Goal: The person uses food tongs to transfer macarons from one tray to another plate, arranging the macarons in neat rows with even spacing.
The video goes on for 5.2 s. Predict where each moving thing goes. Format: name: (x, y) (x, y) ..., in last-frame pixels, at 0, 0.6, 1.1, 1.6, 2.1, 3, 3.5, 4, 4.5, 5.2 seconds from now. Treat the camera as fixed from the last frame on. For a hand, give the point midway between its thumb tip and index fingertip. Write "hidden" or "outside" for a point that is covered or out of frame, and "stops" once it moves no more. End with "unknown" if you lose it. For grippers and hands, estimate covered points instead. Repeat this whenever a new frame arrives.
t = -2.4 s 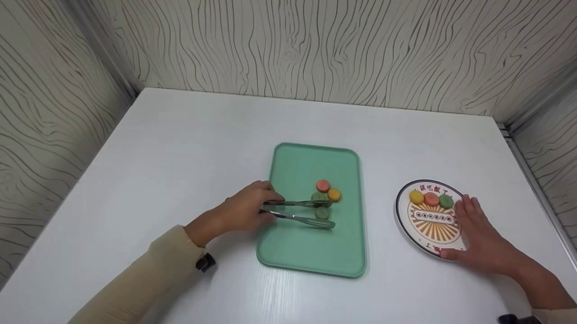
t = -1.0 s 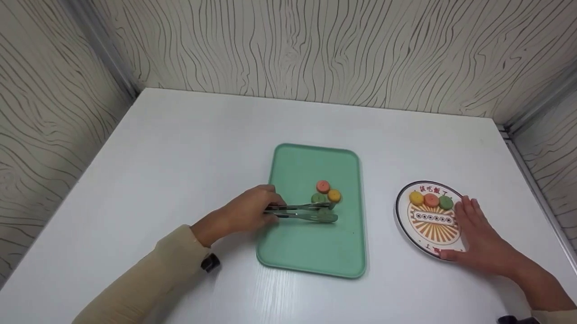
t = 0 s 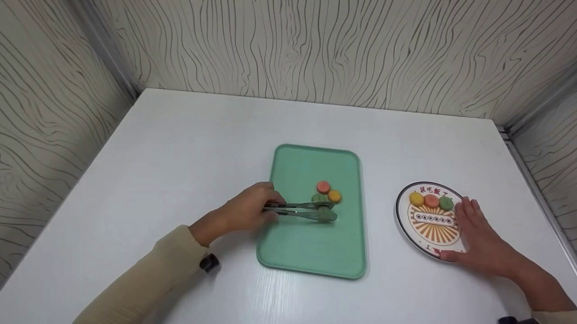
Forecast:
metal food tongs: (298, 210) (304, 206) (317, 203) (336, 200) (353, 198) (379, 198) (395, 202) (410, 207) (419, 212) (423, 215)
green macaron: (324, 212) (330, 208) (343, 205) (363, 203) (379, 200) (405, 201) (419, 206) (432, 210) (438, 215) (439, 217)
left hand: (287, 218) (292, 216) (305, 212) (323, 209) (340, 206) (363, 208) (379, 211) (392, 216) (400, 221) (404, 223)

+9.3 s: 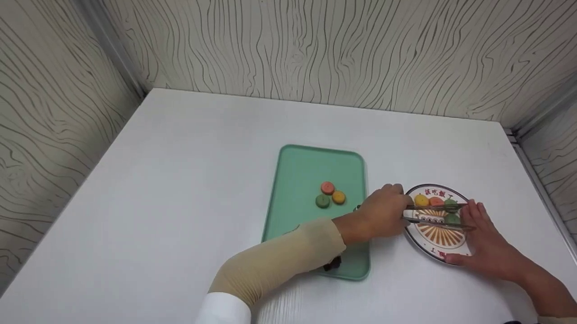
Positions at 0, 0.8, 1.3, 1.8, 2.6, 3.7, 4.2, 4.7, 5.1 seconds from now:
metal food tongs: (434, 215) (431, 214) (424, 211) (407, 205) (375, 194) (328, 195) (311, 196) (295, 196) (294, 198)
left hand: (416, 223) (413, 223) (405, 221) (391, 215) (360, 204) (318, 206) (301, 205) (285, 208) (284, 209)

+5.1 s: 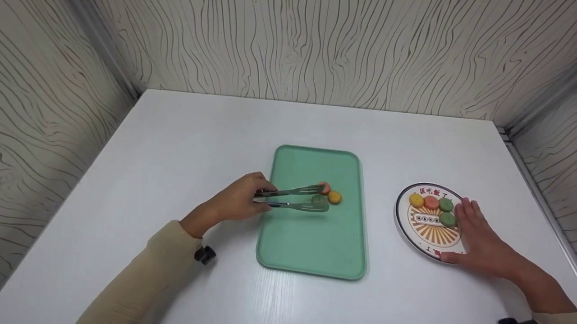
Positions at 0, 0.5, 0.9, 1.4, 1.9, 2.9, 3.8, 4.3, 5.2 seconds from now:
metal food tongs: (289, 199) (292, 200) (294, 199) (294, 198) (294, 198) (307, 191) (340, 187) (364, 190) (399, 201)
green macaron: (319, 201) (319, 201) (319, 201) (320, 200) (319, 199) (334, 192) (365, 189) (388, 193) (422, 208)
left hand: (280, 210) (283, 210) (284, 209) (284, 209) (285, 209) (297, 202) (328, 196) (348, 198) (382, 209)

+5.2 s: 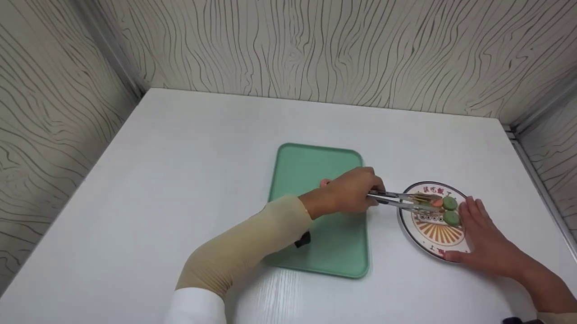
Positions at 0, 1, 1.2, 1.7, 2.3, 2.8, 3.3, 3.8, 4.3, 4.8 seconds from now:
metal food tongs: (402, 200) (417, 211) (418, 210) (420, 209) (422, 210) (421, 204) (420, 202) (404, 188) (386, 179) (369, 177)
green macaron: (426, 206) (435, 215) stops
left hand: (386, 207) (400, 217) (400, 216) (402, 214) (404, 216) (405, 211) (404, 210) (388, 197) (370, 189) (355, 186)

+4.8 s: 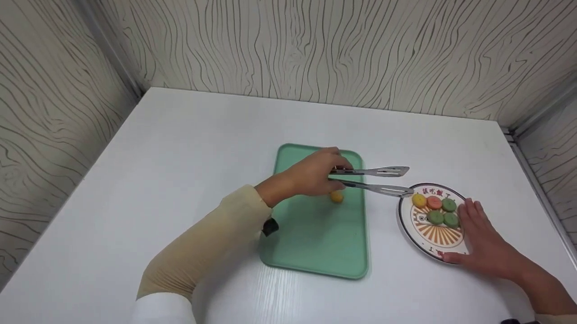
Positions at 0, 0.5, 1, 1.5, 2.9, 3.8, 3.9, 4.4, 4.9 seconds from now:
metal food tongs: (369, 179) (354, 178) (334, 176) (312, 173) (304, 179) stops
left hand: (355, 188) (343, 188) (322, 185) (302, 183) (295, 189) stops

